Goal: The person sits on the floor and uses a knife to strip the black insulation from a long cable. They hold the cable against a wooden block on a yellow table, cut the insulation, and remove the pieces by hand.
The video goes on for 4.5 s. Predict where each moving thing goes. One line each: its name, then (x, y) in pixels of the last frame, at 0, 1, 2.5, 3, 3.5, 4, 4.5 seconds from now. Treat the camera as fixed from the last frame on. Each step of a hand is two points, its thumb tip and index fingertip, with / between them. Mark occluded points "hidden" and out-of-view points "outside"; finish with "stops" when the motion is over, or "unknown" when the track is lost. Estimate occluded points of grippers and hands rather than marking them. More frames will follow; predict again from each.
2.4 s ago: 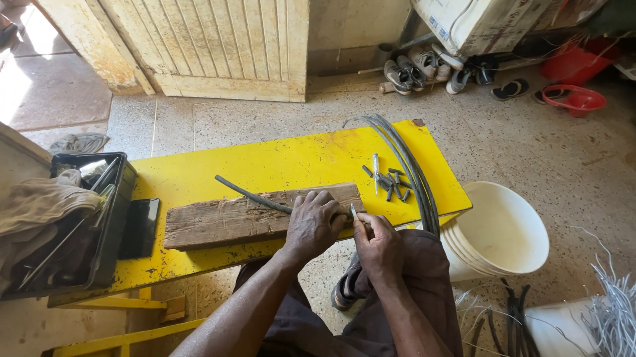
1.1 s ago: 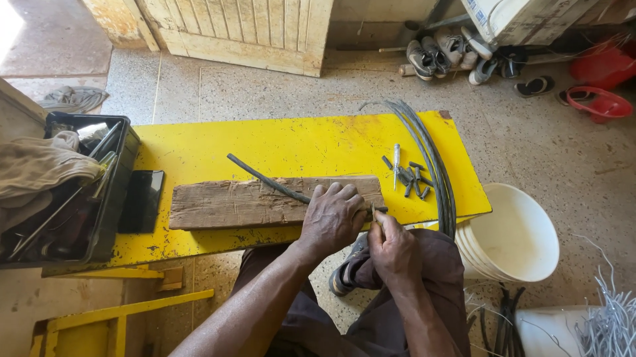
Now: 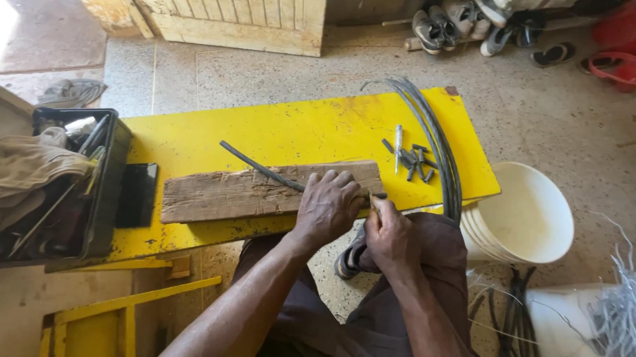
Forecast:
small utility knife: (372, 203) (367, 190) (370, 180) (403, 193) (391, 206) stops
left hand: (363, 202)/(352, 201) (362, 205)/(354, 202) (365, 197)/(352, 199) (365, 203)/(363, 196) (370, 203)/(369, 194) (372, 209)/(372, 200) (373, 206)/(375, 198)
right hand: (371, 211)/(370, 201) (367, 197)/(366, 192) (370, 185)/(369, 180) (408, 195)/(402, 185) (376, 196)/(372, 193) (380, 195)/(374, 220) (384, 194)/(380, 216)

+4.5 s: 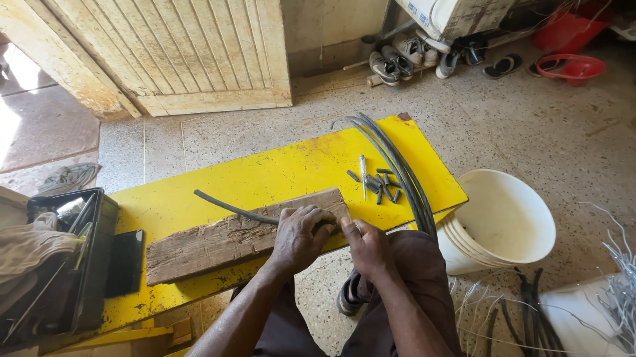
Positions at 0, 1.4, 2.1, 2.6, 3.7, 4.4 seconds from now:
short black cable length: (266, 219) (275, 225) (270, 226) (269, 225) (273, 225) (272, 232)
small utility knife: (356, 228) (377, 219) (370, 218) (378, 215) (389, 221) hidden
left hand: (333, 229)/(334, 222) (341, 223)/(341, 218) (328, 229)/(327, 224) (327, 228)/(324, 224) (327, 228)/(321, 222) (117, 228)/(119, 216)
right hand: (345, 217)/(347, 238) (358, 214)/(355, 207) (351, 215)/(349, 210) (359, 219)/(363, 210) (396, 208)/(374, 212) (385, 208)/(370, 213)

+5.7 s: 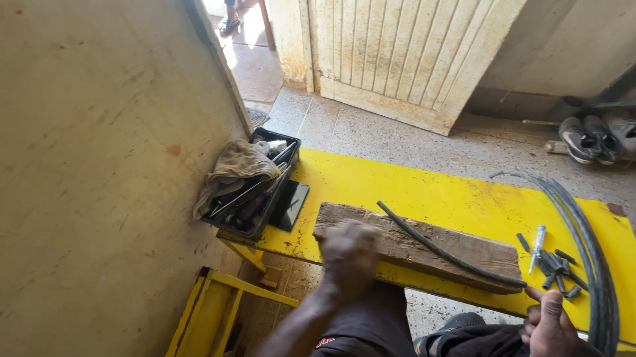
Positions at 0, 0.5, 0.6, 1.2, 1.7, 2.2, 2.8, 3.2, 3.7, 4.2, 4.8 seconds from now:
short black cable length: (445, 255) (440, 251) (438, 251) (443, 252) (438, 253) (428, 246) stops
small utility knife: hidden (543, 302) (542, 300) (541, 303) (542, 305) (535, 296) (530, 292) (510, 283) (509, 281) (506, 280) (504, 277)
left hand: (371, 233)/(377, 237) (502, 279)/(488, 256) (497, 280)/(482, 261) (489, 275)/(486, 261) (491, 282)/(492, 267) (489, 278)/(481, 269) (498, 281)/(493, 275) (500, 279)/(489, 272) (498, 277)/(488, 272) stops
right hand: (560, 290)/(529, 286) (551, 288)/(536, 289) (545, 288)/(535, 291) (535, 306)/(539, 298) (536, 307)/(534, 301) (534, 300)/(535, 295) (528, 298)/(539, 286) (506, 285)/(513, 274) (506, 290)/(512, 272) (503, 289)/(509, 272) (502, 286)/(507, 268)

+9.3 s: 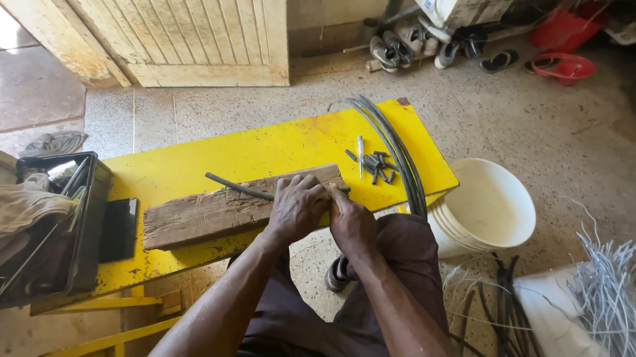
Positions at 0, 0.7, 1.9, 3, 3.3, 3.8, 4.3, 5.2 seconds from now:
small utility knife: (332, 193) (346, 184) (378, 186) (336, 195) (332, 195) (331, 197) stops
left hand: (327, 204)/(320, 205) (329, 204)/(324, 199) (330, 197)/(330, 195) (326, 200)/(323, 196) stops
right hand: (336, 203)/(331, 185) (347, 193)/(348, 183) (373, 192)/(368, 197) (338, 204)/(337, 191) (334, 205)/(332, 194) (334, 205)/(331, 195) (331, 200)/(328, 192) (330, 199)/(327, 194)

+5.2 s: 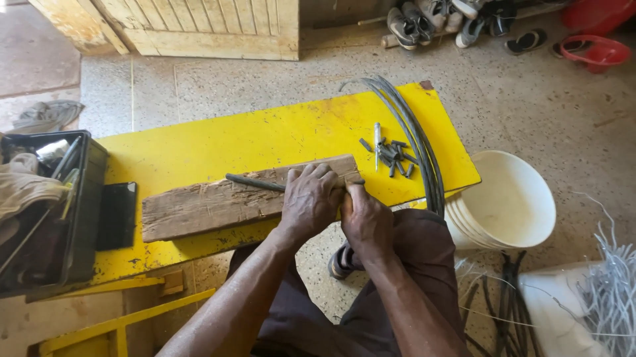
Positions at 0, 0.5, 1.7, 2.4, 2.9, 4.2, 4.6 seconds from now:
small utility knife: (348, 196) (347, 202) (348, 197) hidden hidden (385, 153) (399, 173)
right hand: (347, 194)/(344, 189) (348, 201)/(346, 193) (351, 199)/(349, 191) (350, 193)/(350, 184) (348, 195)/(350, 187) (386, 163)/(389, 151) (400, 185)/(405, 170)

